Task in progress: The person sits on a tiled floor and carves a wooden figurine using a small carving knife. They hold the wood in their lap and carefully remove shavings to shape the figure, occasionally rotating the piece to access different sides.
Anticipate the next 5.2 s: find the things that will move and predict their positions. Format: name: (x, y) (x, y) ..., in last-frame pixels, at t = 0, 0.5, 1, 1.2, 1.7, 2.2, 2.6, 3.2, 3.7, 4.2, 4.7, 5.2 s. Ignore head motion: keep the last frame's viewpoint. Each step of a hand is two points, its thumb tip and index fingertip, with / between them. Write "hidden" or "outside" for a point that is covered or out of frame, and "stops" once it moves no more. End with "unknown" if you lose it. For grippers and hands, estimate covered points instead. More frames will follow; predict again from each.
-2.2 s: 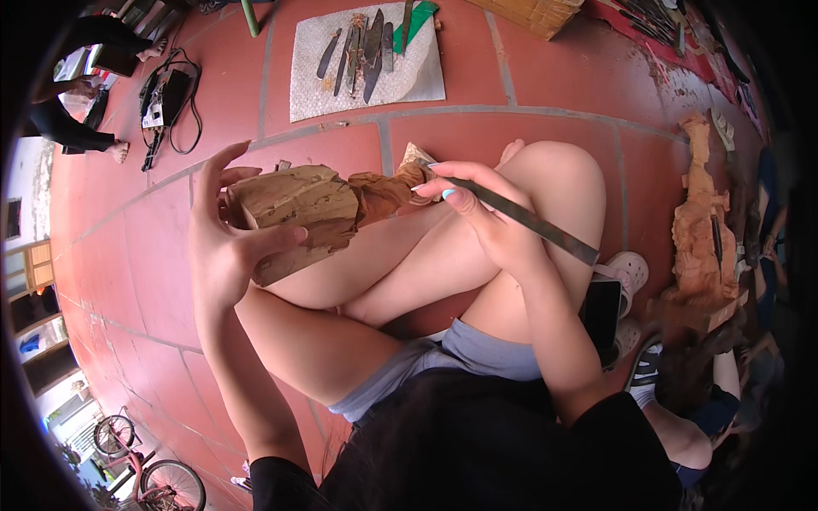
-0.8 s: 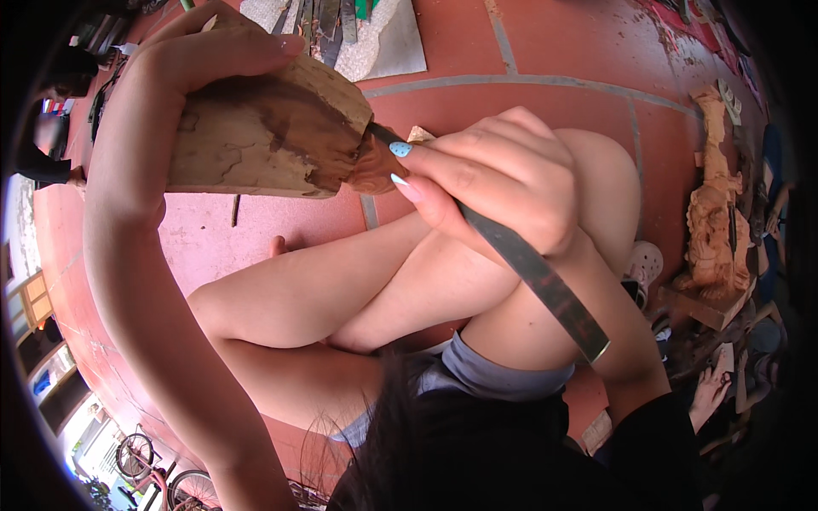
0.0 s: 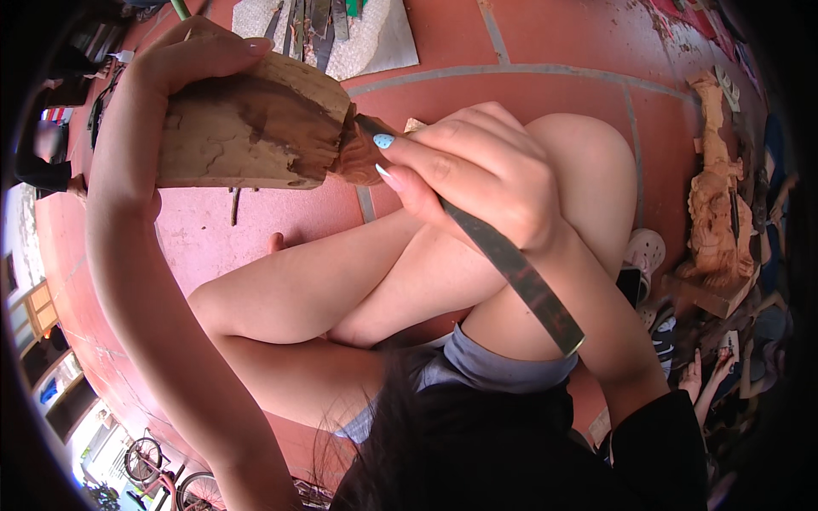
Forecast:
small wooden figurine with block base: (291, 130) (294, 128) (293, 130) (296, 130) (298, 132) (297, 133) (299, 132) (315, 122) (318, 118) (310, 158) (340, 192) (373, 248)
flat steel carving knife: (479, 233) (475, 234) (470, 235) (483, 239) (494, 237) (489, 229) (504, 230) (494, 264) (475, 273) (534, 210) (543, 192) (529, 220)
left hand: (228, 47)/(245, 55) (231, 42)/(243, 55) (211, 53)/(246, 48) (224, 51)/(249, 55) (223, 47)/(252, 48) (225, 47)/(250, 50) (223, 47)/(250, 46) (215, 21)/(256, 27) (243, 12)/(263, 27) (193, 130)/(223, 138) (258, 266)/(317, 244) (330, 332)/(379, 303)
right hand: (404, 172)/(402, 151) (397, 171)/(395, 153) (395, 168)/(395, 155) (394, 167)/(395, 154) (407, 159)/(407, 148) (402, 153)/(401, 146) (388, 159)/(407, 162) (403, 191)/(409, 184) (404, 198)/(405, 193) (447, 143)/(443, 142) (451, 141)/(438, 145) (494, 219)/(457, 183)

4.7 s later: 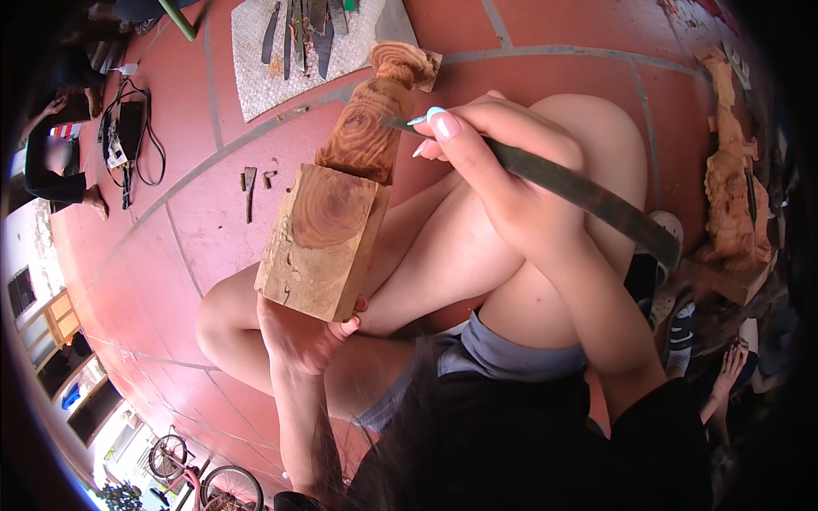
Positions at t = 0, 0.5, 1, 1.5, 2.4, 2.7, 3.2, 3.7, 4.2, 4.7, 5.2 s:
small wooden figurine with block base: (348, 185) (385, 238) (385, 239) (383, 237) (380, 234) (380, 235) (377, 235) (379, 235) (392, 222) (401, 230) (394, 225)
flat steel carving knife: (543, 174) (527, 203) (525, 210) (501, 264) (443, 253) (501, 271) (509, 269) (538, 158) (483, 65) (490, 67) (482, 80)
left hand: (270, 262)/(328, 237) (344, 323)/(392, 293) (321, 333)/(358, 308) (337, 323)/(365, 294) (342, 327)/(363, 291) (342, 330)/(360, 294) (342, 331)/(361, 294) (351, 334)/(350, 296) (407, 242)/(358, 179) (435, 201)/(373, 143) (431, 260)/(362, 195)
right hand: (444, 127)/(433, 132) (492, 203)/(454, 169) (439, 198)/(432, 207) (446, 253)/(442, 240) (448, 261)/(457, 256) (469, 244)/(459, 238) (460, 242)/(458, 235) (418, 149)/(443, 166) (465, 22)/(442, 53) (470, 20)/(453, 70) (468, 26)/(457, 79)

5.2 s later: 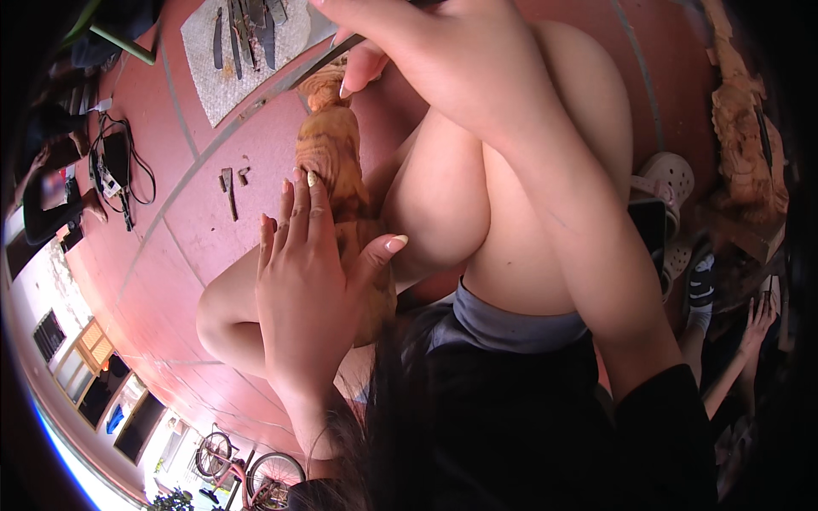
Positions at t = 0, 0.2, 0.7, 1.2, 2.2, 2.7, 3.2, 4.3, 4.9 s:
small wooden figurine with block base: (345, 204) (344, 208) (348, 218) (340, 209) (338, 220) (301, 280) (303, 293) (309, 290) (311, 286)
flat steel carving knife: (364, 36) (369, 33) (370, 37) (364, 46) (431, 18) (376, 323) (329, 382) (342, 392) (345, 386)
left hand: (388, 236)/(312, 179) (397, 225)/(301, 172) (375, 178)/(292, 136) (363, 231)/(293, 183) (288, 156)/(330, 140) (242, 266)/(247, 231) (234, 275)/(254, 245) (232, 269)/(255, 239) (231, 268)/(251, 238)
right hand: outside/(338, 44) outside/(335, 49) (317, 3)/(335, 54) (320, 9)/(325, 52) (324, 24)/(346, 62) (337, 314)/(337, 295) (305, 360)/(302, 350) (305, 352)/(300, 344) (310, 348)/(303, 343)

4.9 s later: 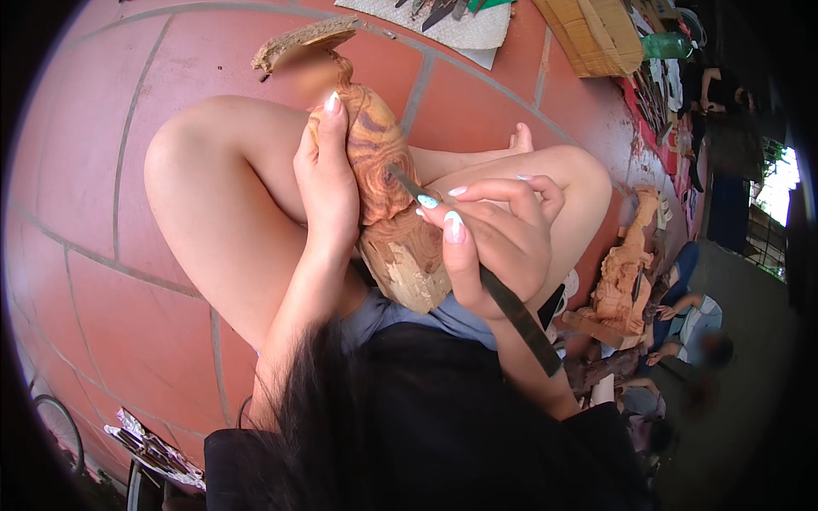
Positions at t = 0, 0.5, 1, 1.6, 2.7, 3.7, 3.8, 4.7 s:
small wooden figurine with block base: (383, 185) (354, 166) (352, 174) (366, 179) (370, 185) (378, 187) (381, 187) (368, 190)
flat steel carving knife: (476, 268) (441, 289) (466, 269) (475, 280) (468, 252) (477, 242) (491, 261) (478, 274)
left hand: (324, 101)/(355, 102) (296, 106)/(345, 103) (295, 108)/(344, 106) (303, 104)/(347, 101) (307, 105)/(348, 103) (328, 103)/(355, 107) (329, 103)/(354, 108) (302, 112)/(351, 110)
right hand: (441, 222)/(436, 214) (409, 223)/(408, 214) (436, 219)/(429, 216) (437, 221)/(432, 220) (441, 204)/(431, 198) (455, 200)/(434, 197) (461, 212)/(438, 210) (449, 226)/(434, 216)

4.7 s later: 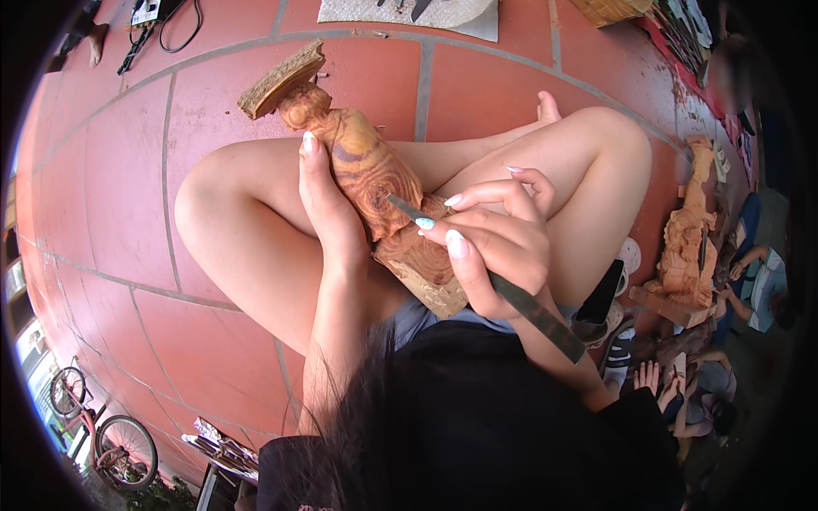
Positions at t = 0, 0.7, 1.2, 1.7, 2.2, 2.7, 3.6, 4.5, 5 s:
small wooden figurine with block base: (381, 198) (378, 194) (379, 195) (383, 196) (384, 191) (390, 188) (402, 189) (415, 185) (413, 185)
flat steel carving knife: (488, 276) (471, 255) (476, 263) (492, 275) (501, 259) (552, 211) (527, 104) (524, 62) (604, 53)
left hand: (295, 141)/(348, 123) (298, 135)/(349, 120) (299, 136)/(347, 121) (297, 137)/(346, 120) (298, 135)/(346, 121) (389, 152)/(341, 117) (352, 120)/(372, 115) (411, 130)/(396, 111) (424, 143)/(399, 112)
right hand: (449, 228)/(433, 219) (433, 211)/(420, 201) (440, 218)/(426, 209) (449, 217)/(429, 207) (456, 205)/(439, 205) (561, 160)/(505, 206) (449, 151)/(450, 149) (534, 34)/(507, 21) (611, 80)/(558, 35)

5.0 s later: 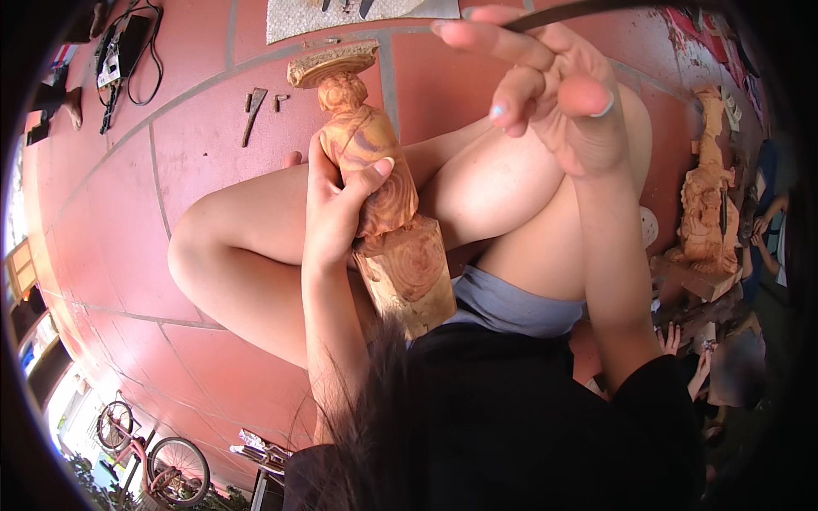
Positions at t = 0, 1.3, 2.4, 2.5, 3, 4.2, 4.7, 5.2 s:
flat steel carving knife: (556, 15) (486, 261) (468, 289) (469, 245) (467, 289) (463, 302) (465, 283) (469, 247)
left hand: (382, 159)/(357, 126) (330, 135)/(364, 119) (326, 136)/(359, 124) (327, 130)/(363, 120) (327, 125)/(365, 116) (340, 119)/(375, 116) stops
right hand: (567, 53)/(497, 5) (431, 213)/(421, 197) (425, 228)/(415, 213) (422, 201)/(413, 187) (425, 232)/(413, 211) (422, 238)/(406, 220) (434, 238)/(418, 213) (423, 209)/(407, 187)

